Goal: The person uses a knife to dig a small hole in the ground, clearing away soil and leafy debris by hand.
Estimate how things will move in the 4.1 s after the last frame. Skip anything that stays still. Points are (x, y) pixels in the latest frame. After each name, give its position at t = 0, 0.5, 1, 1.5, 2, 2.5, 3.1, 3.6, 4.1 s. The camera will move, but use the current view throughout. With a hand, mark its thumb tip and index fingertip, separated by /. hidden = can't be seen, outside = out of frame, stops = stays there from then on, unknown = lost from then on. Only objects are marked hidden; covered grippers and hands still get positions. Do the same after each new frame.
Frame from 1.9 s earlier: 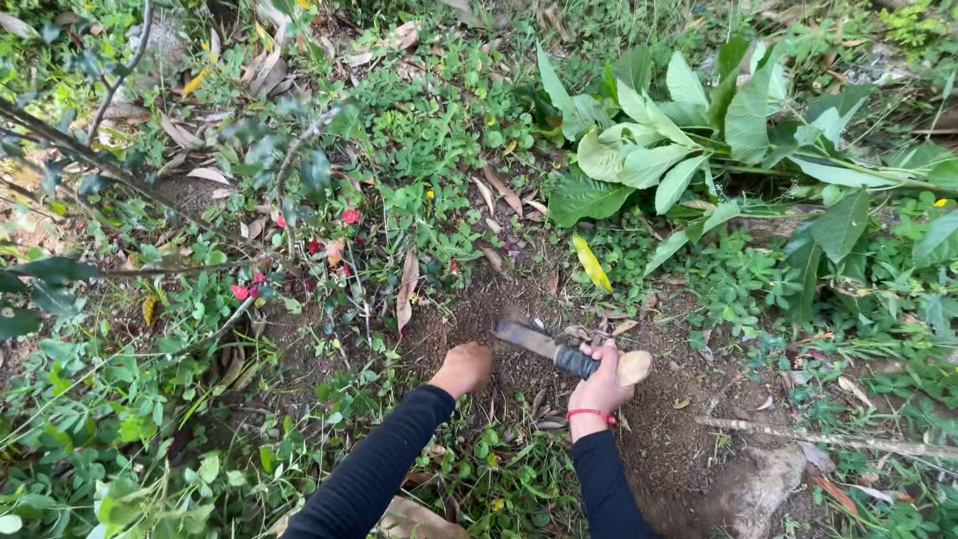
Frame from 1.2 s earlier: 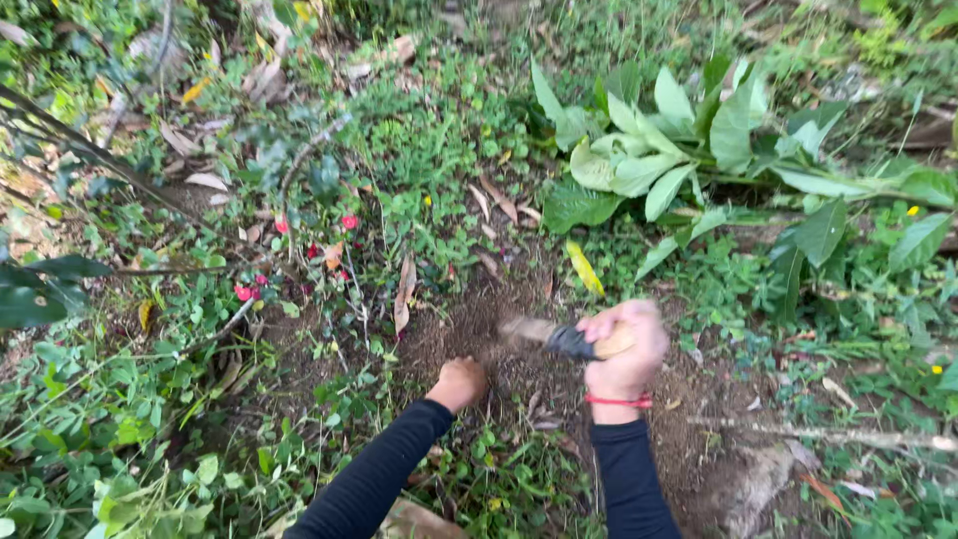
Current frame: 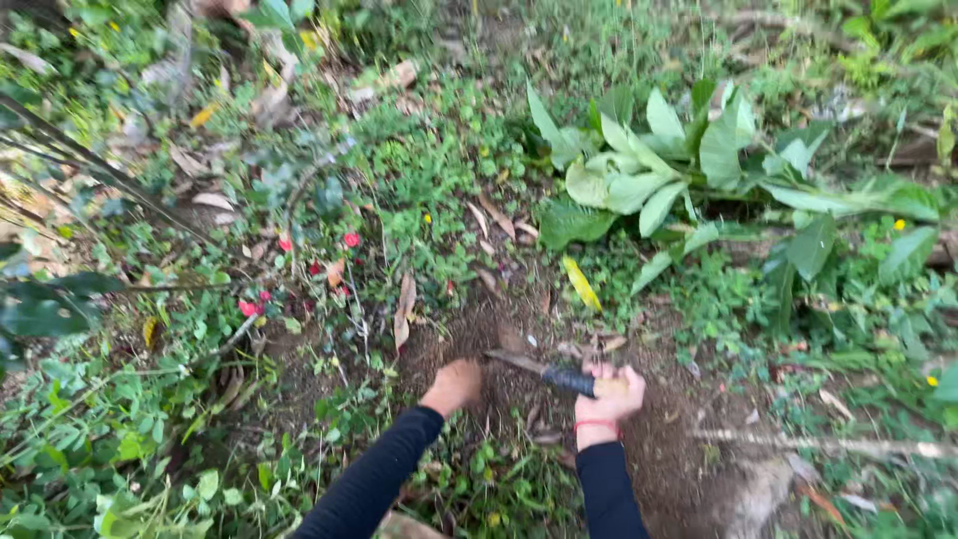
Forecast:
knife with black-wrapped wooden handle: (557, 377) (548, 359) (543, 357) (571, 357) (574, 340) (572, 369) (568, 351) (559, 348) (574, 330)
left hand: (471, 403)/(469, 387) (462, 359)/(469, 332) (469, 375)/(463, 330) (461, 360)/(464, 328) (465, 372)/(466, 332) (458, 366)/(463, 342) (457, 366)/(463, 336) stops
right hand: (635, 363)/(624, 370) (598, 324)/(591, 327) (597, 331)/(599, 340) (622, 326)/(621, 338) (605, 327)/(611, 332) (627, 341)/(627, 353) (605, 311)/(606, 319) (567, 325)/(573, 329) (612, 324)/(616, 329)

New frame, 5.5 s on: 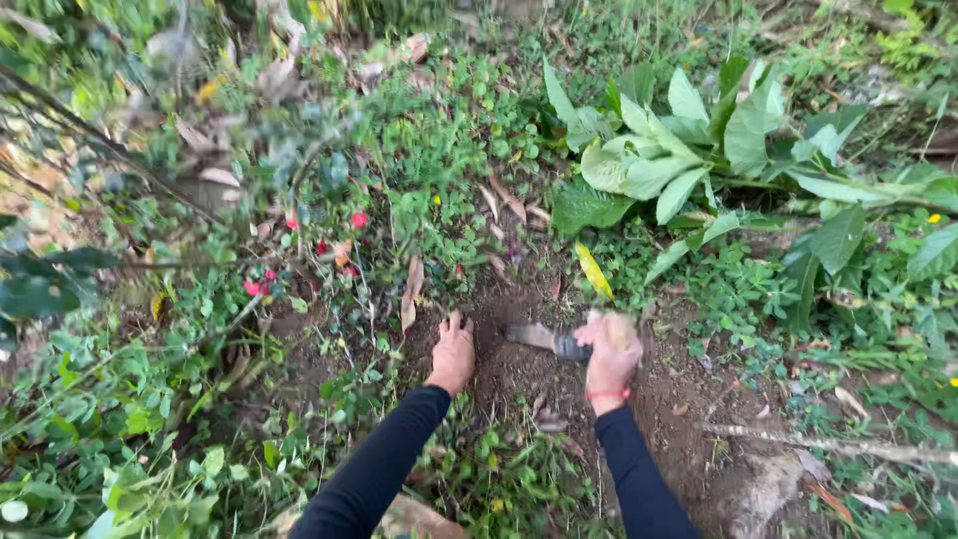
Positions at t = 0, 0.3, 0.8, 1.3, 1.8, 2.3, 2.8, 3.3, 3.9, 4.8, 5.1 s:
knife with black-wrapped wooden handle: (566, 346) (572, 336) (568, 356) (568, 341) (568, 353) (561, 327) (570, 359) (567, 364) (559, 347) (575, 358) (564, 335)
left hand: (464, 351)/(468, 325) (465, 356)/(471, 327) (465, 348)/(469, 328) (462, 347)/(466, 324) (465, 351)/(467, 326) (463, 353)/(467, 327) (481, 411)/(473, 386) (480, 404)/(477, 368) (480, 404)/(481, 374) (491, 414)/(481, 369) (491, 412)/(485, 373)
right hand: (589, 320)/(594, 324) (613, 327)/(620, 332) (617, 327)/(621, 332) (588, 317)/(588, 330) (583, 336)/(586, 335) (592, 323)/(600, 329) (610, 325)/(613, 334) (580, 332)/(587, 336) (568, 328)/(574, 330) (621, 322)/(624, 332) (598, 329)/(607, 334)

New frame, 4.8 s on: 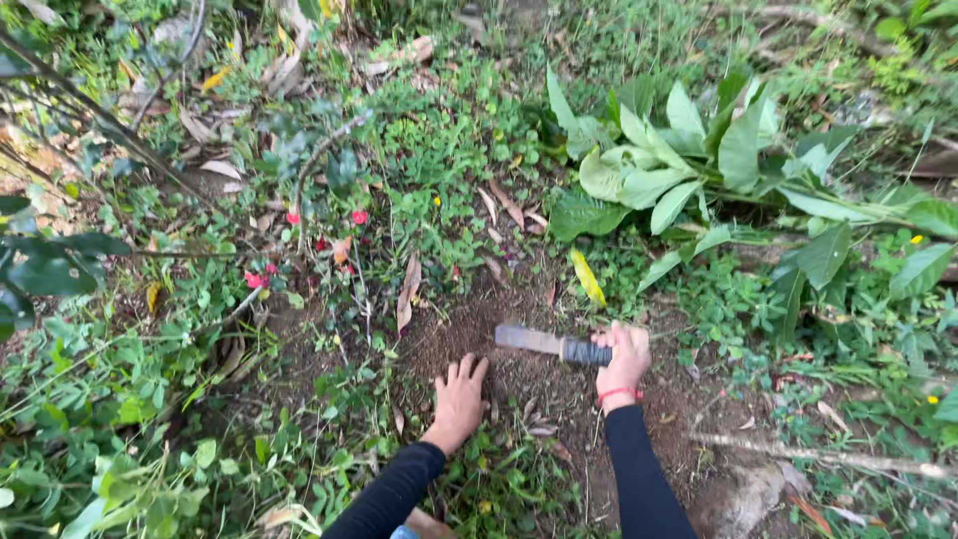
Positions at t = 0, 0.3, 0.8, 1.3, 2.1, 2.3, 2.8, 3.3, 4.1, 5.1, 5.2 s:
knife with black-wrapped wooden handle: (572, 350) (565, 327) (570, 341) (570, 341) (574, 356) (568, 346) (575, 350) (568, 350) (563, 344) (567, 354) (573, 339)
right hand: (618, 317)/(621, 327) (598, 321)/(607, 327) (617, 305)/(622, 314) (591, 305)/(594, 311) (624, 326)/(628, 337) (620, 324)/(628, 331) (621, 320)/(627, 330) (582, 319)/(588, 321) (573, 319)/(580, 324) (613, 331)/(619, 336) (624, 322)/(634, 331)

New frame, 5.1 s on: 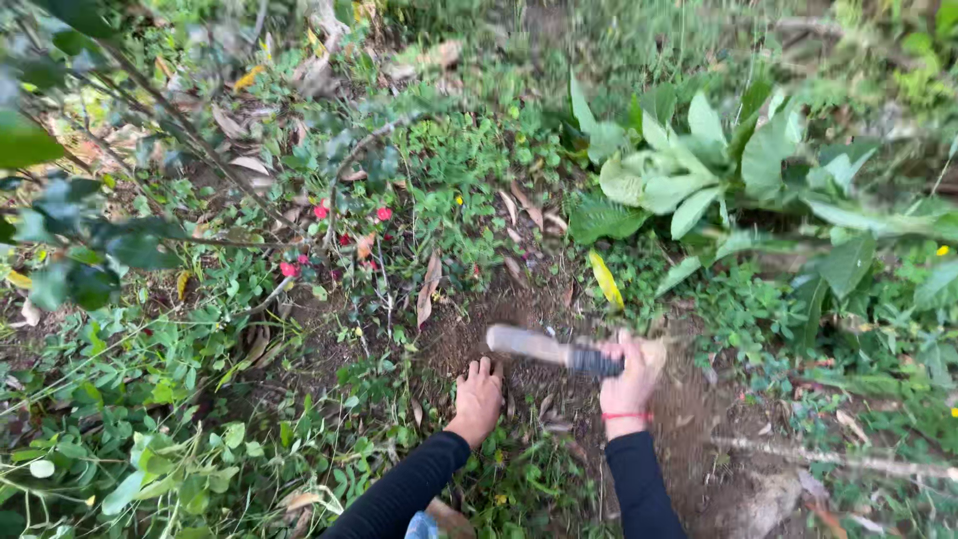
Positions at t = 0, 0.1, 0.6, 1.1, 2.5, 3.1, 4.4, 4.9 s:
knife with black-wrapped wooden handle: (579, 359) (586, 343) (577, 362) (586, 356) (577, 346) (603, 313) (510, 361) (501, 369)
left hand: (491, 401)/(493, 364) (493, 405)/(494, 369) (489, 394)/(490, 365) (490, 402)/(493, 368) (497, 407)/(495, 381) (482, 380)/(480, 376) (487, 412)/(497, 380) (489, 403)/(490, 377)
right hand: (626, 338)/(631, 343) (637, 328)/(647, 337) (620, 329)/(626, 340) (628, 336)/(636, 349) (586, 321)/(590, 326) (637, 302)/(643, 315) (492, 395)/(497, 384) (489, 405)/(493, 392)

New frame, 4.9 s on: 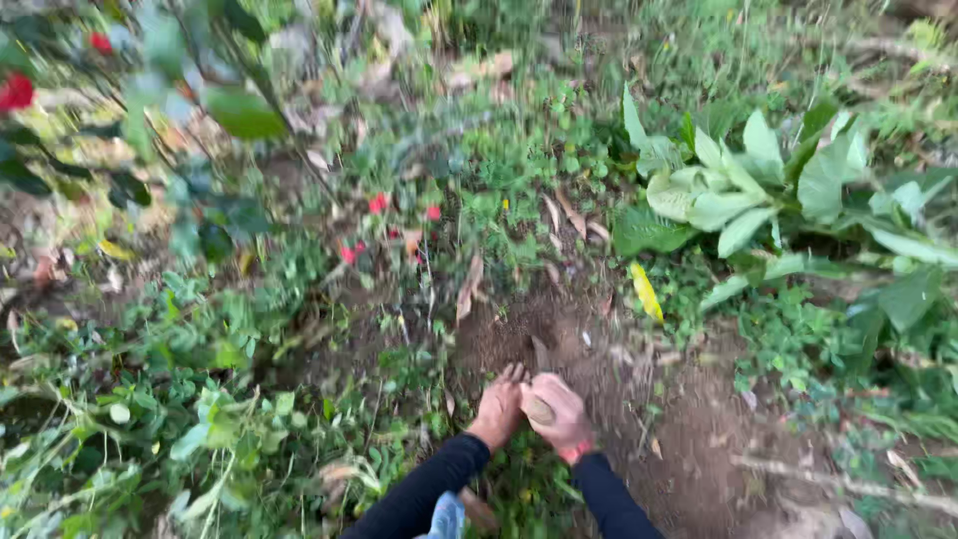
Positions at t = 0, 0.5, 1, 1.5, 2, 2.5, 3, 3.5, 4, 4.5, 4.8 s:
knife with black-wrapped wooden handle: (542, 370) (588, 338) (543, 398) (613, 352) (624, 353) (626, 361) (622, 366) (631, 343) (620, 362) (553, 370) (545, 393)
right hand: (527, 404)/(533, 391) (589, 332)/(601, 351) (518, 440)/(522, 429) (632, 326)/(636, 334) (671, 339)/(680, 348) (673, 342)/(672, 353) (651, 344)/(657, 351) (671, 338)/(677, 344) (664, 343)/(672, 350) (551, 404)/(552, 393) (514, 435)/(519, 420)

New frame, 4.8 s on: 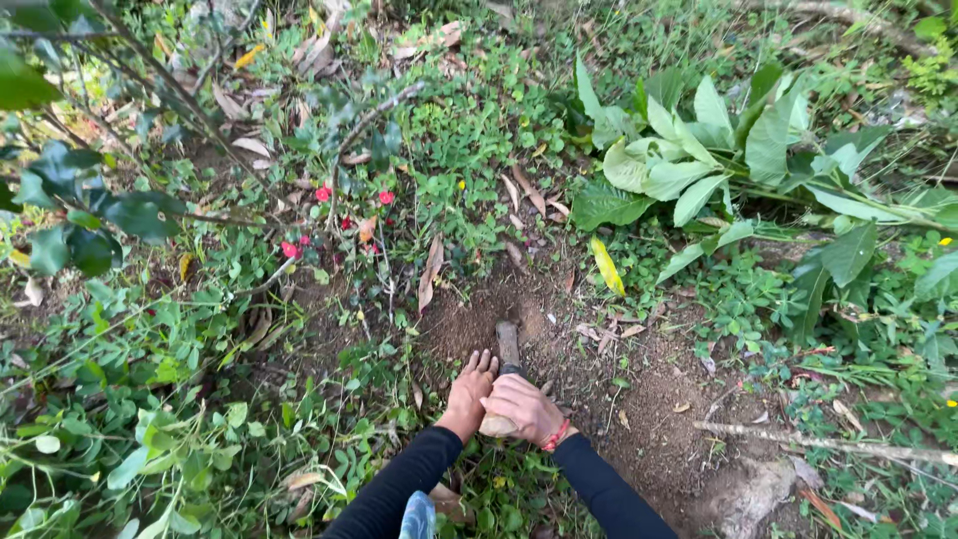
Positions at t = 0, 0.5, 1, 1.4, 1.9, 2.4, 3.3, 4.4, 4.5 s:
knife with black-wrapped wooden handle: (509, 370) (522, 345) (524, 350) (571, 336) (594, 326) (602, 324) (515, 363) (530, 342) (522, 358)
right hand: (480, 414)/(485, 399) (522, 361)/(528, 362) (518, 382)/(520, 362) (589, 336)/(593, 334) (628, 327)/(630, 324) (633, 332)/(633, 328) (511, 395)/(513, 376) (531, 372)/(535, 360) (523, 391)/(528, 374)

